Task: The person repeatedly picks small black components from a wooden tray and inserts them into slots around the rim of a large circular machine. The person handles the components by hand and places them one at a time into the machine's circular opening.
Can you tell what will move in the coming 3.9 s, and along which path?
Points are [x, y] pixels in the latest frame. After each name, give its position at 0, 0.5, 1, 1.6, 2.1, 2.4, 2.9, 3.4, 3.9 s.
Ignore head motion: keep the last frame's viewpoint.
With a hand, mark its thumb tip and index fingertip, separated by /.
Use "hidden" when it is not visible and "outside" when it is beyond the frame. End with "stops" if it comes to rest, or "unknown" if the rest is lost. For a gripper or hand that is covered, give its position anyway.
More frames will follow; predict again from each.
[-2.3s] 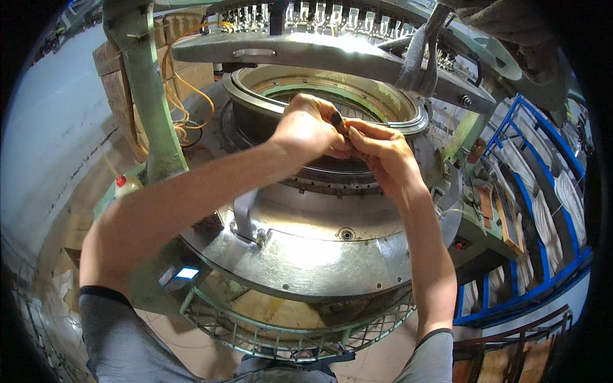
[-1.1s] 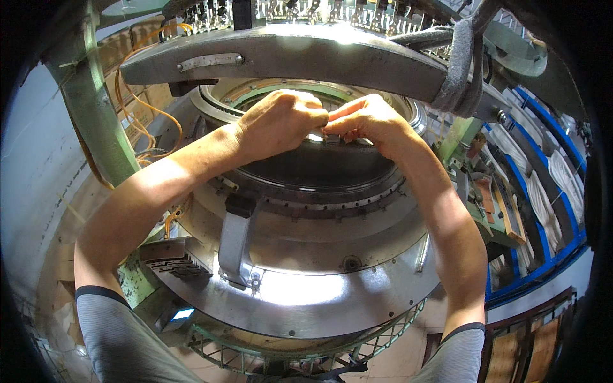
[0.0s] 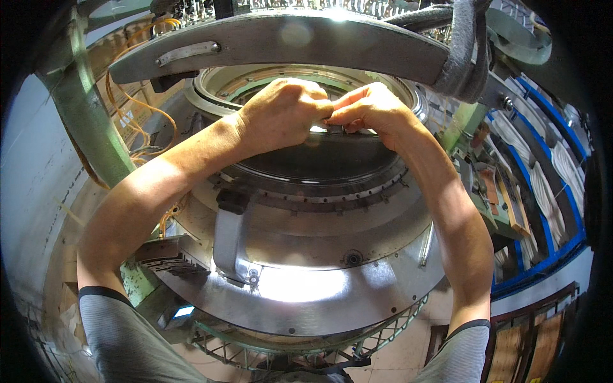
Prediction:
bunch of small dark metal components: [332, 129] [335, 129] [344, 129] [343, 129] [341, 129] [335, 127] [350, 107] [354, 108] [335, 107]
left hand: [312, 116]/[320, 115] [318, 118]/[325, 117] [328, 125]/[337, 122] [331, 122]/[333, 117] [326, 125]/[322, 115] [328, 123]/[321, 112] [346, 115]/[341, 101] [351, 104]/[351, 96] [326, 112]/[326, 107]
right hand: [329, 118]/[328, 115] [330, 119]/[329, 114] [342, 120]/[338, 114] [337, 119]/[336, 115] [335, 118]/[335, 115] [337, 119]/[337, 116] [357, 112]/[357, 102] [353, 98]/[352, 84] [341, 112]/[340, 107]

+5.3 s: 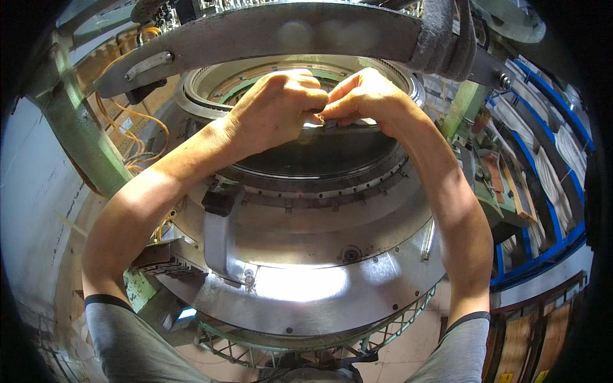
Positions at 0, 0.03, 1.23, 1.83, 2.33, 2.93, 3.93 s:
bunch of small dark metal components: [329, 122] [329, 122] [338, 121] [347, 119] [347, 118] [350, 119] [354, 120]
left hand: [313, 113]/[312, 109] [313, 112]/[313, 108] [326, 111]/[328, 109] [337, 112]/[347, 111] [338, 111]/[346, 109] [339, 110]/[348, 109] [345, 113]/[359, 110]
right hand: [322, 112]/[322, 111] [323, 112]/[322, 111] [335, 112]/[333, 109] [347, 115]/[342, 110] [347, 111]/[343, 109] [347, 113]/[345, 108] [354, 114]/[351, 106]

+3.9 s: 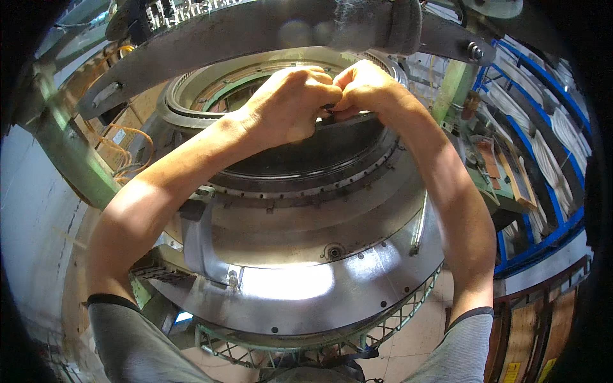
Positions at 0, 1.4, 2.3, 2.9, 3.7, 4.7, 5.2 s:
bunch of small dark metal components: [328, 115] [335, 114] [313, 121] [310, 117] stops
left hand: [317, 109]/[330, 104] [325, 108]/[342, 104] [293, 115]/[290, 97] [288, 114]/[291, 96] [281, 117]/[286, 95] [211, 168]/[209, 130] [201, 320]/[179, 283]
right hand: [328, 109]/[325, 101] [328, 102]/[327, 100] [301, 135]/[308, 121] [298, 132]/[299, 110] [291, 131]/[289, 110] [285, 135]/[288, 110] [285, 134]/[289, 106]

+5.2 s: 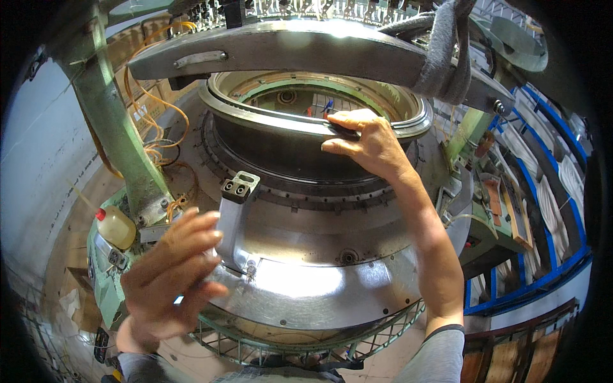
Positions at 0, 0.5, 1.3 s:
left hand: [234, 297]/[219, 258] [288, 316]/[280, 306] [287, 302]/[279, 291]

